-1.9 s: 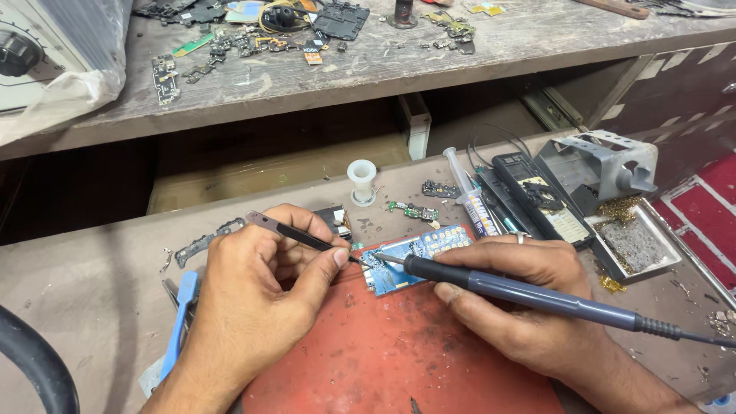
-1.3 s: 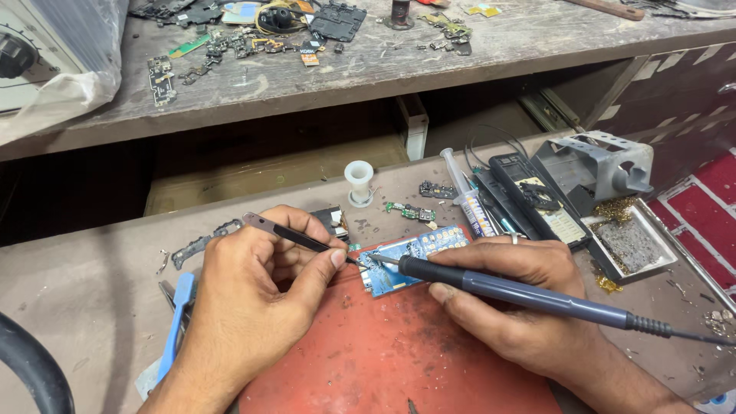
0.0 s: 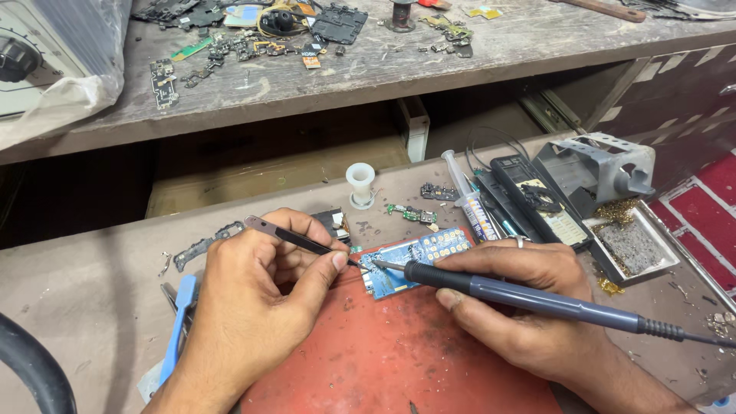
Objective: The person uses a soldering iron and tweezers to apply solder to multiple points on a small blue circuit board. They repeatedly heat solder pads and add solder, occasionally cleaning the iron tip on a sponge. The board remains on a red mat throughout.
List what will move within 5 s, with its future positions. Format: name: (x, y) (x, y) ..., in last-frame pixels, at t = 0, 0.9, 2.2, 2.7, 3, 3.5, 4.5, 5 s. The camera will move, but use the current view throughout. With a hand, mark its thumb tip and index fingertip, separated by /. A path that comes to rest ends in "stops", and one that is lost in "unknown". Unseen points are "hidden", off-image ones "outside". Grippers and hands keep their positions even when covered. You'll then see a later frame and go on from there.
right hand: (449, 297)/(442, 267) (452, 296)/(445, 268) (448, 289)/(443, 268) (447, 285)/(444, 271) (447, 281)/(442, 269) (446, 281)/(441, 277) (450, 283)/(445, 278) (456, 281)/(449, 274)

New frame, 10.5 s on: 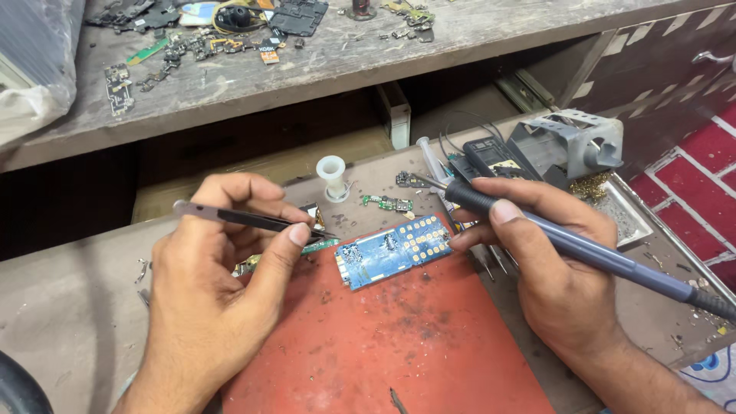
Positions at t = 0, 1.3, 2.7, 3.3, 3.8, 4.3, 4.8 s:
blue-grey soldering iron: (569, 244) (641, 240) (642, 253) (632, 270) stops
black tweezers: (253, 220) (428, 199) (399, 183) stops
blue circuit board: (393, 252) (421, 231) (409, 250) stops
left hand: (296, 228)/(276, 193) (432, 238)/(425, 202) (418, 186)/(408, 205) (412, 187)/(406, 198) stops
right hand: (504, 209)/(477, 188) (582, 187)/(561, 159) (559, 214)/(549, 191) (520, 252)/(517, 232) (517, 254)/(511, 234) stops

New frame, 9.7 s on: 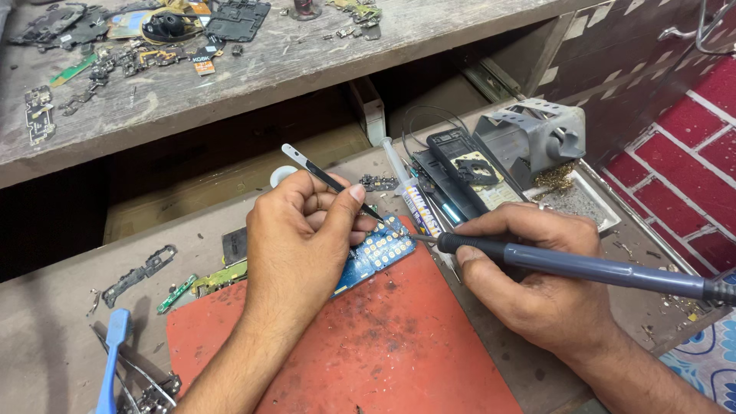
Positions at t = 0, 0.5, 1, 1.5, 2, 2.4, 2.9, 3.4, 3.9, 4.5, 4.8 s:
blue-grey soldering iron: (572, 267) (577, 267) (577, 266) (582, 266) (580, 264) (582, 264) (591, 271) (596, 268) (601, 268) (585, 263) (584, 263)
black tweezers: (335, 184) (334, 183) (333, 178) (218, 160) (231, 162) (245, 168) (264, 162) (351, 234) (344, 225) (343, 231) (360, 228)
blue circuit board: (368, 256) (368, 256) (368, 256) (368, 256) (368, 256) (368, 256) (368, 256) (368, 256) (372, 238) (370, 256) (367, 253)
left hand: (356, 190)/(352, 199) (356, 188)/(355, 199) (359, 188)/(357, 191) (239, 172)/(235, 175) (261, 177)/(243, 185) (273, 182)/(255, 183) (290, 177)/(315, 169) (363, 282)/(344, 242) (341, 239)/(331, 236) (357, 246)/(358, 231) (362, 275)/(357, 234)
right hand: (467, 252)/(459, 238) (471, 248)/(466, 229) (473, 245)/(465, 225) (475, 241)/(468, 222) (475, 242)/(469, 221) (477, 243)/(468, 223) (483, 242)/(477, 219) (498, 228)/(493, 203) (504, 223)/(502, 196) (490, 222)/(494, 183) (492, 220)/(494, 185)

